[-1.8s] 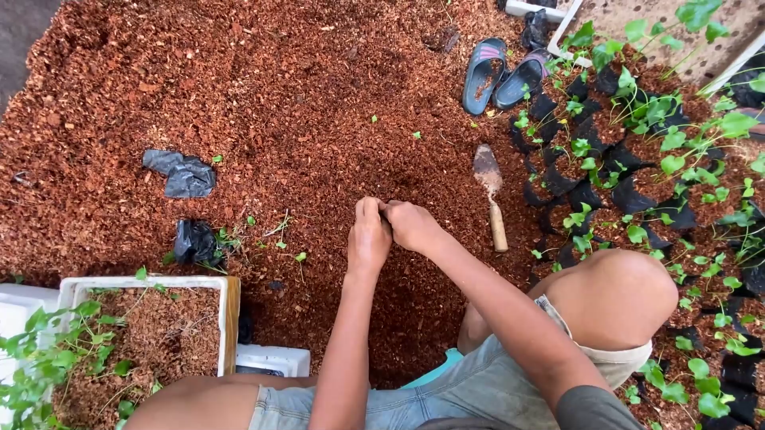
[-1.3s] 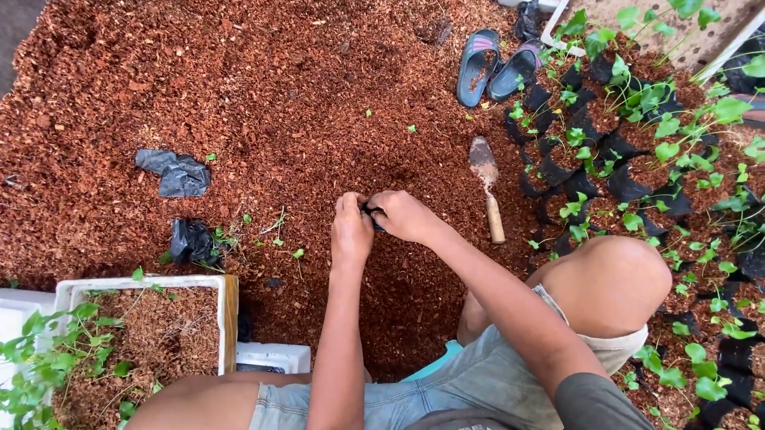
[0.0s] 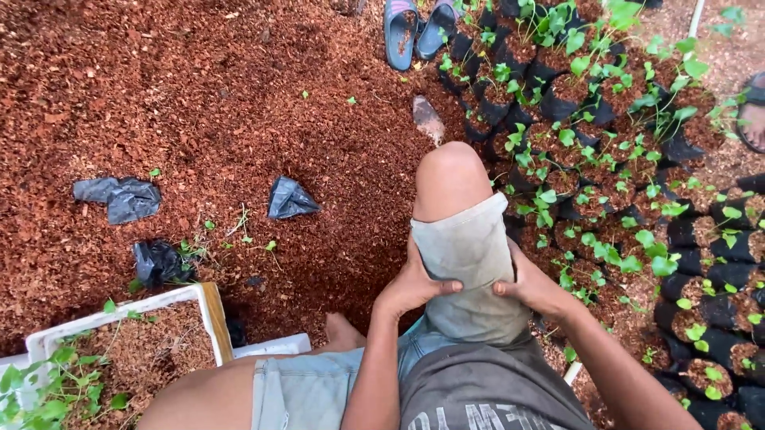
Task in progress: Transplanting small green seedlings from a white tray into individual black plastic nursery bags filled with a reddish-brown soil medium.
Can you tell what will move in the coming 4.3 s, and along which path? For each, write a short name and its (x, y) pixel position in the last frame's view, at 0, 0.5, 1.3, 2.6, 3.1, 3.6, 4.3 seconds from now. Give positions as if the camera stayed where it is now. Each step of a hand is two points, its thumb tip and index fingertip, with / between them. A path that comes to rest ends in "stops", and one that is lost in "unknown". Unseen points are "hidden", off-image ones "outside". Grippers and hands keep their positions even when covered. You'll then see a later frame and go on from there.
black plastic nursery bag: (290, 199) (290, 199) (290, 199) (290, 199) (291, 197) (300, 194) (311, 199)
left hand: (476, 281)/(416, 221) (468, 282)/(415, 223) (468, 290)/(416, 231) (316, 126)/(308, 121) (276, 201)/(272, 197) (285, 190)/(288, 193) (303, 205)/(306, 193)
right hand: (472, 291)/(491, 230) (481, 294)/(498, 225) (489, 297)/(506, 220) (359, 38)/outside (315, 173)/(309, 164) (308, 182)/(298, 173) (322, 200)/(322, 196)

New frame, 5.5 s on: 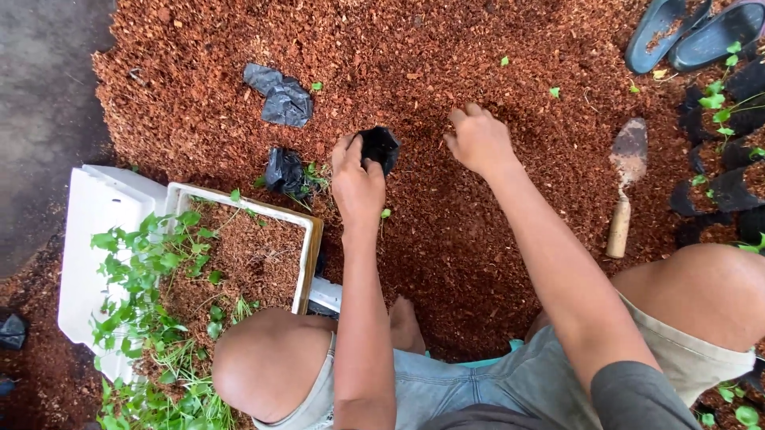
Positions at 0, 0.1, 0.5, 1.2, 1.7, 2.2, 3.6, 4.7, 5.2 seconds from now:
black plastic nursery bag: (379, 149) (382, 152) (428, 153) (466, 183) (459, 181) (476, 190) (475, 191) (469, 199) (471, 196)
left hand: (366, 163)/(359, 139) (369, 165)/(364, 140) (411, 164)/(411, 138) (457, 198)/(452, 173) (447, 196)/(444, 170) (464, 202)/(461, 176) (465, 211)/(468, 184) (456, 212)/(454, 193) (468, 215)/(457, 189)
right hand: (448, 141)/(452, 122) (426, 129)/(427, 101) (457, 210)/(454, 183) (556, 175)/(558, 146) (580, 142)/(558, 142) (513, 238)/(526, 209) (492, 216)/(488, 207) (496, 205)/(487, 200) (509, 234)/(507, 216)

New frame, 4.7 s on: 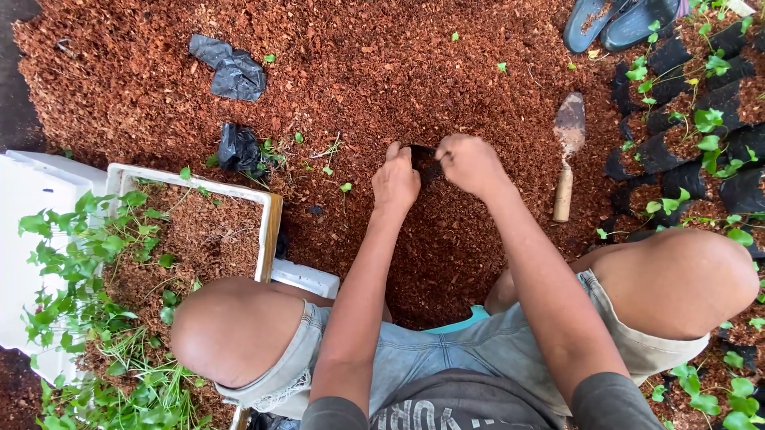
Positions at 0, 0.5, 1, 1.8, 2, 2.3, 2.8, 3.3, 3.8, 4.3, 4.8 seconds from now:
left hand: (413, 177)/(410, 160) (424, 177)/(413, 153) (408, 174)/(410, 151) (407, 174)/(417, 149) (406, 170)/(409, 144) (407, 157)/(403, 148) (411, 161)/(403, 150) (425, 147)/(430, 143) (406, 147)/(410, 139) (420, 148)/(416, 151) (418, 140)/(419, 147)
right hand: (449, 162)/(440, 159) (463, 193)/(460, 178) (439, 148)/(432, 144) (428, 187)/(423, 182) (428, 179)/(422, 168) (443, 167)/(434, 166) (435, 177)/(436, 172) (416, 191)/(424, 169) (439, 171)/(435, 168) (445, 174)/(440, 166) (426, 184)/(426, 166)

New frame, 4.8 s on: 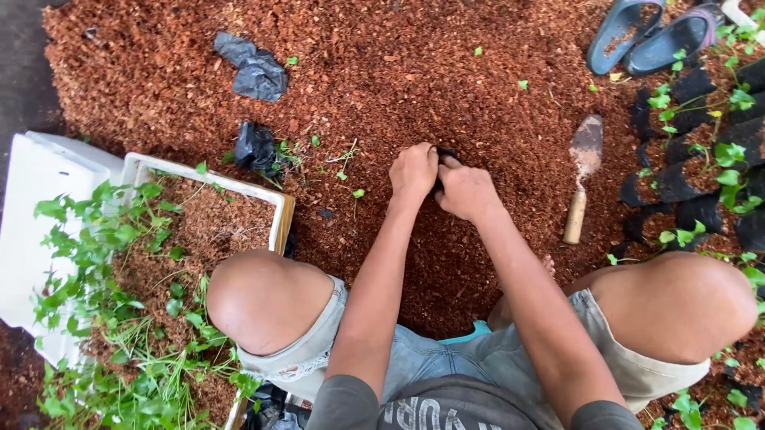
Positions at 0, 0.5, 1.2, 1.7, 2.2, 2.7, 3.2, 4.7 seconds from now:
black plastic nursery bag: (445, 165) (418, 176) (410, 169) (424, 171) (424, 170) (449, 193) stops
bunch of small green seedlings: (289, 155) (289, 155) (330, 131) (345, 134) (348, 133) (386, 138) (391, 146) (366, 126)
left hand: (435, 151)/(435, 157) (352, 149)/(355, 136) (338, 144)/(334, 124) (335, 159)/(343, 155) (354, 159)/(348, 154) (364, 159)/(375, 152) (378, 161)/(392, 150) (359, 144)/(370, 132)
right hand: (440, 195)/(441, 177) (444, 174)/(440, 165) (453, 173)/(448, 167) (458, 176)/(456, 169) (452, 177)/(450, 169) (419, 165)/(419, 149) (434, 156)/(429, 150) (446, 150)/(442, 145)

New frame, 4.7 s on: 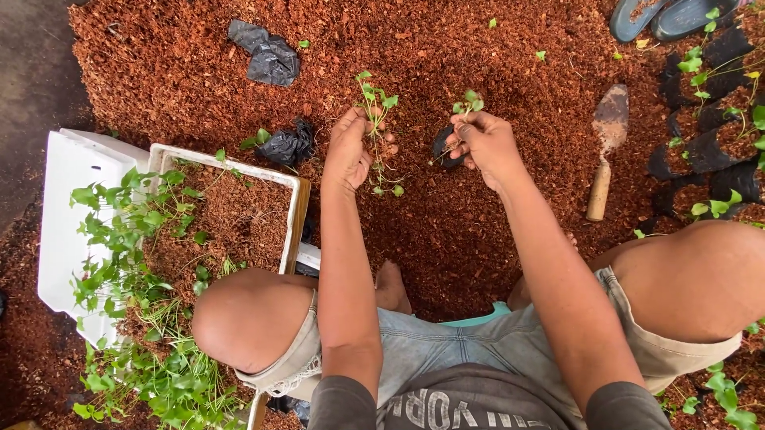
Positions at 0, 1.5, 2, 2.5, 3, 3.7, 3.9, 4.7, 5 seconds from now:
bunch of small green seedlings: (375, 105) (413, 109) (424, 115) (419, 118) (461, 88) (437, 94) (425, 93) (417, 93) (384, 88)
left hand: (370, 124)/(380, 111) (410, 133)/(407, 110) (424, 145)/(419, 118) (426, 144)/(421, 119) (383, 150)/(383, 129) (454, 126)/(445, 122) (435, 117)/(437, 115) (424, 122)/(424, 118) (395, 119)/(395, 116)
right hand: (459, 127)/(454, 122) (433, 149)/(418, 139) (432, 141)/(433, 142) (429, 144)/(430, 143) (462, 115)/(463, 112) (443, 125)/(447, 117) (438, 128)/(441, 118) (437, 129)/(427, 120) (456, 134)/(446, 114)

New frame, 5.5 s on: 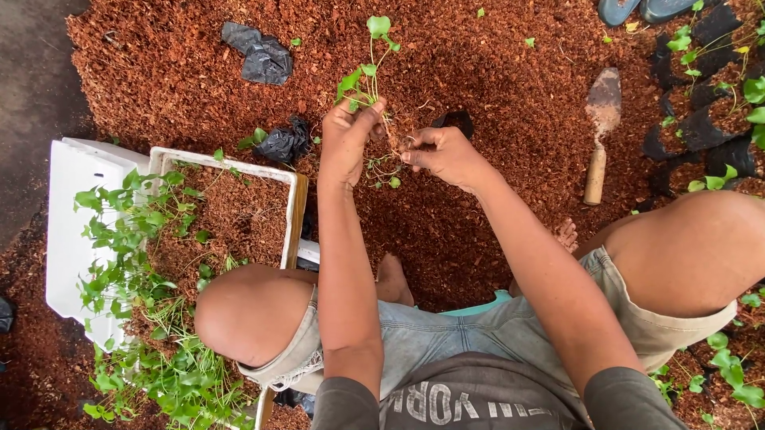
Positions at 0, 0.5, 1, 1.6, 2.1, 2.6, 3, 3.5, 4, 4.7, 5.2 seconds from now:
black plastic nursery bag: (453, 127) (453, 127) (453, 127) (453, 127) (453, 127) (453, 127) (453, 127) (453, 127) (453, 127) (453, 127) (443, 108)
bunch of small green seedlings: (368, 79) (329, 70) (393, 79) (417, 94) (389, 90) (390, 96) (388, 93) (408, 85) (422, 86) (430, 77) (409, 68)
left hand: (382, 108)/(383, 105) (352, 97)/(352, 93) (405, 108)/(407, 103) (421, 113)/(416, 103) (410, 99)/(408, 98) (410, 96)/(411, 94) (404, 96)/(404, 97) (411, 105)/(398, 76) (432, 124)/(422, 112) (434, 85)/(434, 87) (420, 78)/(421, 78)
right hand: (404, 159)/(409, 152) (410, 173)/(405, 169) (413, 118)/(415, 102) (414, 119)/(416, 124) (421, 117)/(417, 110) (422, 117)/(421, 109) (418, 119)/(417, 110) (414, 124)/(415, 112) (425, 121)/(430, 112) (480, 119)/(470, 117) (447, 138)/(439, 138)

